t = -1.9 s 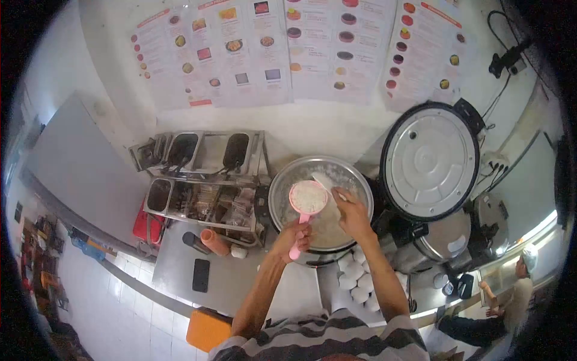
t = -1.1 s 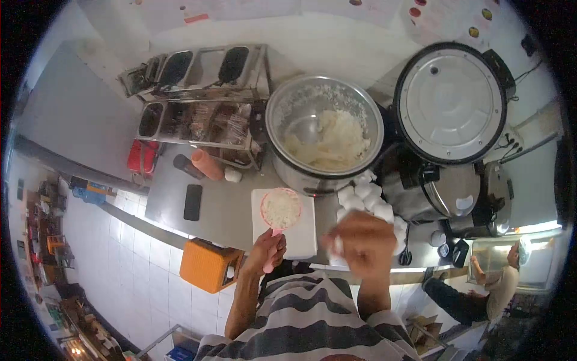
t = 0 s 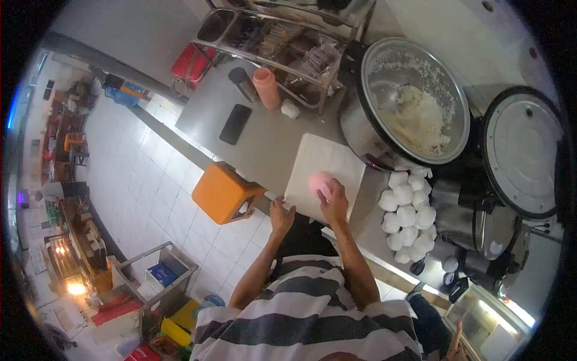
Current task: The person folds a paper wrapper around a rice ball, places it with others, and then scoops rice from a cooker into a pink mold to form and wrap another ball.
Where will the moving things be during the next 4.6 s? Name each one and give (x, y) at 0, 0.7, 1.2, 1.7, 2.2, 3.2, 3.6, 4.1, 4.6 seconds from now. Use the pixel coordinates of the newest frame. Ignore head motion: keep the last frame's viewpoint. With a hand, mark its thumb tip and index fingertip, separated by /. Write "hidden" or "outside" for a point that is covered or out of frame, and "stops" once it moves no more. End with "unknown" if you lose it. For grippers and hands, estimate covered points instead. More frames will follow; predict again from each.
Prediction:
pink rice mold with handle: (321, 185) (406, 128) stops
white paper wrapper for a rice ball: (325, 173) (325, 173) (327, 180) (327, 181) (326, 191) (324, 190) (315, 194) (323, 189) (318, 197)
left hand: (293, 207)/(283, 199) (287, 203)/(283, 201) (293, 203)/(286, 191) (290, 200)/(293, 198) (292, 196)/(292, 195) (311, 226)/(319, 209) (307, 228)/(315, 216) (303, 178)/(311, 172) (313, 208)/(314, 204)
right hand: (320, 190)/(332, 180) (334, 209)/(341, 197) (338, 206)/(339, 204) (341, 222)/(339, 210) (344, 214)/(345, 214) (337, 178)/(340, 170) (320, 215)/(317, 210) stops

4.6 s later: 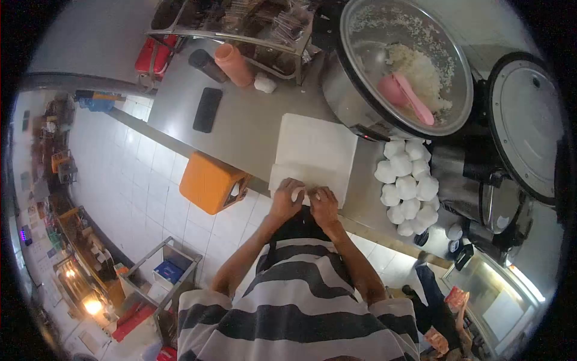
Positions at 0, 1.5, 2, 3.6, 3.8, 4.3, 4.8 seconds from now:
white paper wrapper for a rice ball: (307, 179) (305, 178) (307, 172) (338, 188) (340, 196) (352, 185) (379, 190)
left hand: (303, 191)/(303, 187) (289, 178)/(292, 175) (295, 169)/(296, 162) (328, 201)/(331, 188) (335, 204)/(340, 192) (343, 197)/(348, 190) (292, 176)/(293, 169)
right hand: (314, 199)/(311, 192) (325, 186)/(320, 180) (321, 172)/(321, 163) (342, 202)/(355, 180) (336, 204)/(357, 183) (350, 194)/(362, 178) (377, 196)/(390, 189)

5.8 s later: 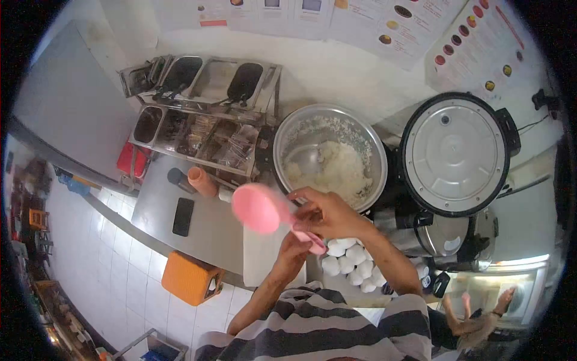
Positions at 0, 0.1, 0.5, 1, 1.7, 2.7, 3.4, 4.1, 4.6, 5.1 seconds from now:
pink rice mold with handle: (263, 211) (269, 190) (250, 196) (255, 195) (249, 191) (251, 190) (251, 193) (280, 171) (315, 165) (316, 162)
white rice paddle: hidden hidden hidden (297, 189) hidden (293, 185) (301, 193) (330, 145) (331, 151) (324, 158)
left hand: (306, 243)/(310, 227) (299, 238)/(302, 226) (285, 219)/(282, 217) (296, 194)/(286, 190) (296, 194)/(284, 191) (295, 193)/(284, 189) (296, 198)/(283, 190) (283, 197)/(285, 193) (322, 192)/(320, 193) (319, 190)/(317, 191)
right hand: (304, 216)/(298, 196) (315, 184)/(313, 171) (317, 192)/(319, 185) (313, 194)/(310, 192) (308, 186)/(308, 186) (308, 190)/(308, 186) (310, 187)/(316, 188) (346, 146)/(341, 144) (349, 182)/(342, 161) (342, 195)/(335, 168)

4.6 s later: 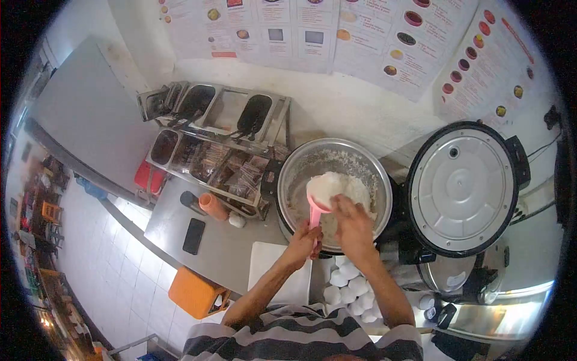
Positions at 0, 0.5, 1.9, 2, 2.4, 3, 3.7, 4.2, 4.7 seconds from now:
pink rice mold with handle: (318, 200) (319, 198) (270, 214) (269, 214) (268, 212) (268, 216) (323, 204) (321, 205) (292, 228)
white rice paddle: (328, 191) (323, 198) (302, 227) (305, 228) (315, 223) (326, 226) (327, 201) (327, 202) (340, 218)
left hand: (319, 228)/(318, 229) (317, 227)/(315, 227) (276, 233)/(280, 228) (277, 234)/(280, 228) (273, 239)/(277, 233) (272, 243)/(276, 238) (320, 235)/(318, 232) (319, 238)/(318, 234) (292, 273)/(296, 267)
right hand: (345, 222)/(338, 201) (339, 233)/(333, 206) (316, 220)/(318, 219) (318, 219)/(321, 219) (334, 219)/(330, 219) (345, 220)/(338, 220) (350, 235)/(345, 209) (349, 239)/(344, 216) (358, 231)/(356, 224)

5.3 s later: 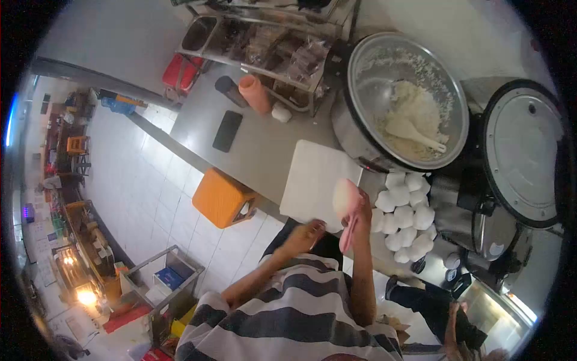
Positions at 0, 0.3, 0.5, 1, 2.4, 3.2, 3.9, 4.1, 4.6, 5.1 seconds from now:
pink rice mold with handle: (348, 204) (332, 186) (406, 133) (370, 88) stops
white paper wrapper for a rice ball: (318, 183) (318, 183) (318, 183) (318, 183) (320, 186) (323, 197) (320, 204) (320, 206) (321, 201) (315, 203)
left hand: (321, 229)/(321, 223) (285, 209)/(277, 200) (284, 207)/(278, 202) (281, 202)/(278, 200) (282, 201)/(280, 184) (287, 214)/(292, 206) (294, 194)/(291, 194) (295, 212)/(300, 203) (307, 232)/(317, 213) (304, 232)/(312, 218)
right hand: (353, 202)/(351, 193) (321, 189)/(334, 179) (375, 146)/(396, 134) (324, 217)/(332, 205) (336, 224)/(333, 213) (334, 233)/(334, 228) (344, 213)/(345, 215) (346, 215)/(347, 215) (330, 186)/(336, 175) (317, 221)/(315, 217)

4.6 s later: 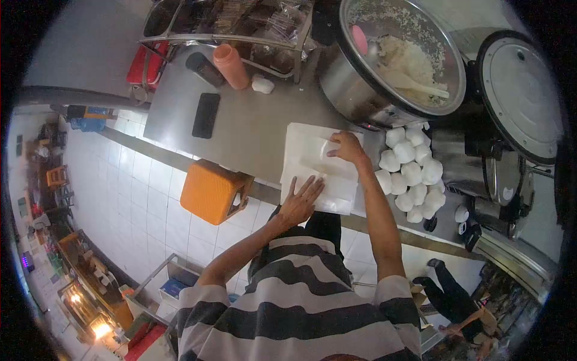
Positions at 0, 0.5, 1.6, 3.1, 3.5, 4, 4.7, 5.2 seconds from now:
white paper wrapper for a rice ball: (322, 171) (316, 175) (319, 183) (323, 169) (323, 187) (318, 192) (351, 200) (368, 211)
left hand: (315, 208)/(323, 185) (311, 209)/(317, 191) (302, 176)/(309, 169) (309, 168)/(312, 162) (314, 188)/(316, 177) (310, 197)/(310, 186) (342, 205)/(344, 191) (364, 219)/(368, 213)
right hand: (329, 153)/(334, 140) (325, 194)/(322, 189) (339, 191)/(337, 182) (337, 174)/(338, 167) (339, 185)/(342, 177) (333, 191)/(328, 178) (363, 196)/(365, 183) (384, 214)/(397, 198)

